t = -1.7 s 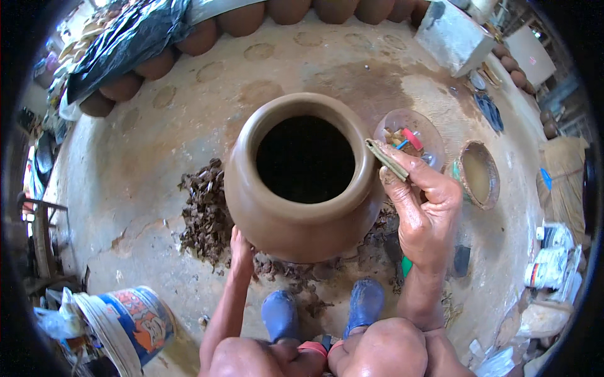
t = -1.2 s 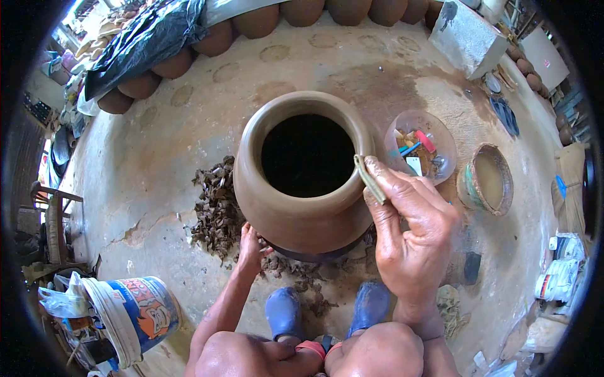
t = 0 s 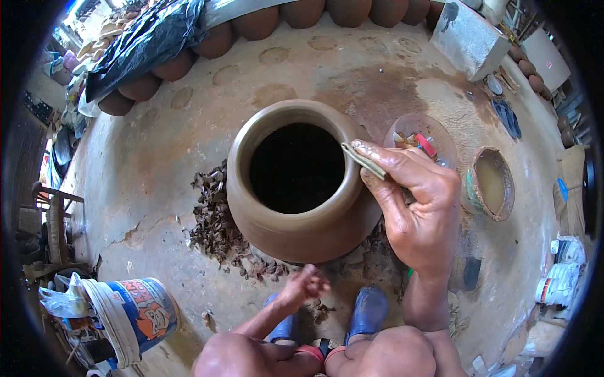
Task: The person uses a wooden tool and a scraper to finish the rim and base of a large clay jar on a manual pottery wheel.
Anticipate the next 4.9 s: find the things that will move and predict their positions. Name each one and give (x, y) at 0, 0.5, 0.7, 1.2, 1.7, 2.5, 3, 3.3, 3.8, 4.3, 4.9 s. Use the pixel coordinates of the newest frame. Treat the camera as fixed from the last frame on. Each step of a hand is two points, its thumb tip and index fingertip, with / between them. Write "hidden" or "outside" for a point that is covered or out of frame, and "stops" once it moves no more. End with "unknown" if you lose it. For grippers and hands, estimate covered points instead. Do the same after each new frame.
large clay jar: (302, 181) (305, 178) (296, 178) (298, 178) (290, 174) (288, 167) (278, 170) (269, 165) (280, 171) (298, 167) (315, 169)
black pottery wheel: (314, 259) (324, 259) (318, 260) (341, 249) (335, 256) (319, 255) (310, 257) (351, 193) (345, 233) (317, 251) (311, 259)
flat tan smoothing tool: (364, 161) (356, 194) (339, 202) (416, 165) (387, 181) (375, 211) (354, 214) (343, 220) (445, 216) hidden hidden
left hand: (307, 263)/(313, 265) (317, 268)/(322, 279) (315, 270)/(314, 280) (257, 232)/(259, 230) (298, 252)/(303, 254) (295, 253)/(305, 258) (285, 249)/(295, 251) (265, 229)/(266, 227) (263, 233)/(264, 231) (257, 216)/(257, 209) (260, 227)/(266, 224)
right hand: (372, 174)/(365, 147) (371, 210)/(361, 176) (359, 219)/(349, 185) (406, 180)/(418, 161) (379, 183)/(387, 181) (369, 214)/(378, 205) (361, 219)/(372, 211) (357, 227)/(368, 215) (444, 225)/(446, 220) (412, 215)/(417, 199) (345, 266)/(369, 174)

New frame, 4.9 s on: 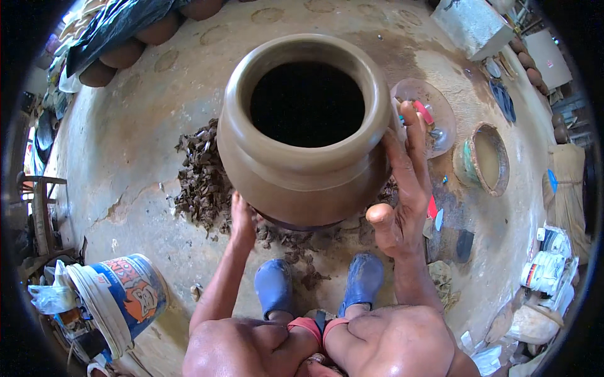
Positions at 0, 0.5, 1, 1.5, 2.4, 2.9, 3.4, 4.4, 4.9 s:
large clay jar: (307, 130) (309, 126) (323, 137) (351, 181) (319, 201) (323, 195) (319, 187) (310, 189) (308, 193)
black pottery wheel: (302, 224) (305, 220) (287, 175) (271, 133) (286, 112) (295, 108) (293, 100) stops
left hand: (248, 191)/(253, 188) (256, 193)/(261, 196) (249, 172)/(253, 170) (260, 171)/(253, 175) (256, 197)/(265, 198) (238, 185)/(247, 191) (241, 189)/(264, 195) (239, 142)/(263, 155) (241, 157)/(261, 168)
right hand: (364, 225)/(383, 126) (345, 246)/(378, 143) (449, 133)/(454, 96) (437, 97)/(369, 77) (239, 241)/(296, 165) (464, 179)/(462, 174) (370, 89)/(355, 120) (358, 102)/(333, 132) (348, 98)/(331, 124)

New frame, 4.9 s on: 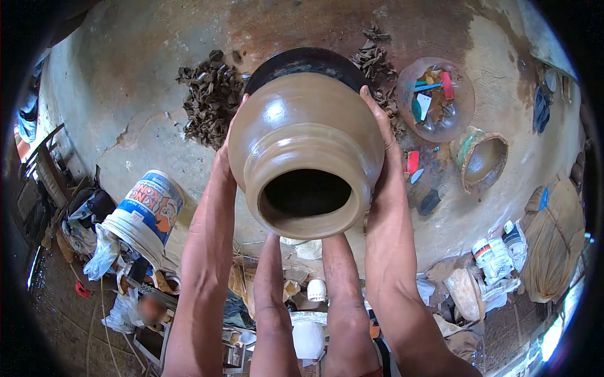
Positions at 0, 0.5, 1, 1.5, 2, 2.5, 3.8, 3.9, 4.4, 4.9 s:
large clay jar: (306, 154) (284, 144) (263, 90) (268, 108) (219, 79) (210, 62) (199, 59) (205, 58) (207, 57) (196, 41)
black pottery wheel: (306, 64) (326, 68) (347, 136) (347, 154) (312, 110) (305, 95) (303, 92) (304, 93) (308, 95) (292, 85)
red rectangular scraper: (408, 167) (408, 167) (408, 167) (408, 167) (408, 167) (408, 167) hidden hidden (400, 188) (354, 125)
left hand: (247, 98)/(267, 103) (233, 122)/(248, 124) (253, 130)/(270, 125) (280, 159)/(290, 138) (237, 138)/(240, 134) (238, 104)/(246, 100) (240, 106)/(240, 93) (240, 102)/(243, 93) (237, 102)/(241, 91) (220, 89)/(226, 77)
right hand: (366, 82)/(342, 94) (402, 115)/(375, 112) (388, 208)/(390, 204) (412, 176)/(422, 174) (404, 180)/(414, 178) (412, 177)/(421, 177) (413, 171)/(417, 171) (414, 171)/(418, 172) (399, 183)/(402, 181) (350, 136)/(358, 128)

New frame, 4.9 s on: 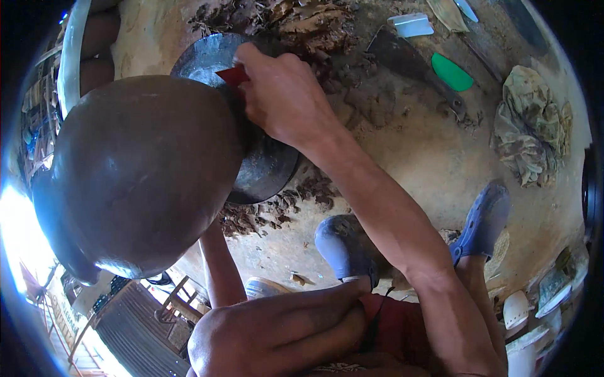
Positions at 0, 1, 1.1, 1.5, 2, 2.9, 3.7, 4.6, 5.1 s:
large clay jar: (142, 176) (136, 178) (132, 181) (136, 180) (134, 184) (139, 172) (146, 162) (146, 158) (138, 174)
black pottery wheel: (241, 123) (239, 105) (237, 107) (247, 139) (234, 104) (256, 129) (252, 106) (256, 100) (243, 101)
red rectangular scraper: (233, 77) (246, 142) (248, 139) (221, 85) (233, 110) (236, 94) (245, 106) (245, 108) (242, 125)
left hand: (198, 185)/(204, 172) (209, 181)/(221, 168) (203, 184)/(214, 171) (188, 182)/(197, 170) (195, 180)/(204, 168) (198, 179)/(207, 168) (223, 183)/(238, 171) (216, 185)/(240, 170) (245, 192)/(275, 180)
right hand: (254, 89)/(245, 72) (262, 167)/(252, 141) (266, 160)/(259, 135) (246, 96)/(233, 81) (258, 131)/(242, 113) (260, 107)/(236, 88) (271, 126)/(251, 104) (263, 135)/(245, 115) (260, 148)/(249, 129)

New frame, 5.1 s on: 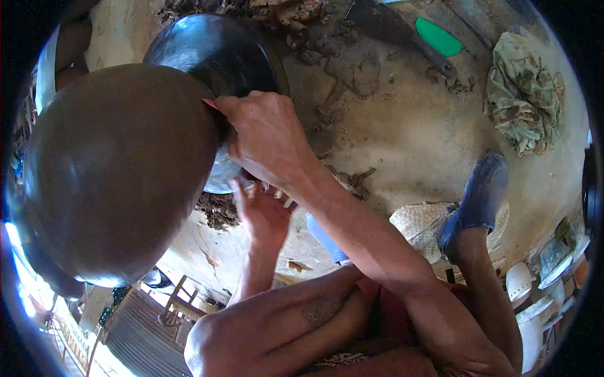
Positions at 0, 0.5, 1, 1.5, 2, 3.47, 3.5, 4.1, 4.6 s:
large clay jar: (115, 176) (112, 176) (107, 178) (110, 183) (115, 183) (166, 146) (162, 156) (204, 123) (229, 104)
black pottery wheel: (217, 85) (212, 89) (206, 100) (209, 104) (211, 88) (275, 64) (267, 69) (213, 84) (167, 104)
red rectangular scraper: (212, 105) (205, 111) (202, 134) (236, 143) (177, 84) (429, 8) stops
left hand: (227, 181)/(258, 165) (234, 186)/(257, 165) (179, 179)/(201, 160) (185, 176)/(201, 167) (192, 181)/(202, 164) (230, 182)/(231, 169) (230, 188)/(229, 174) (225, 202)/(233, 194) (201, 196)/(246, 170)
right hand: (236, 130)/(223, 110) (231, 134)/(208, 106) (217, 171)/(211, 131) (247, 160)/(240, 141) (210, 94)/(184, 79) outside (334, 3)/outside outside/(293, 3) outside

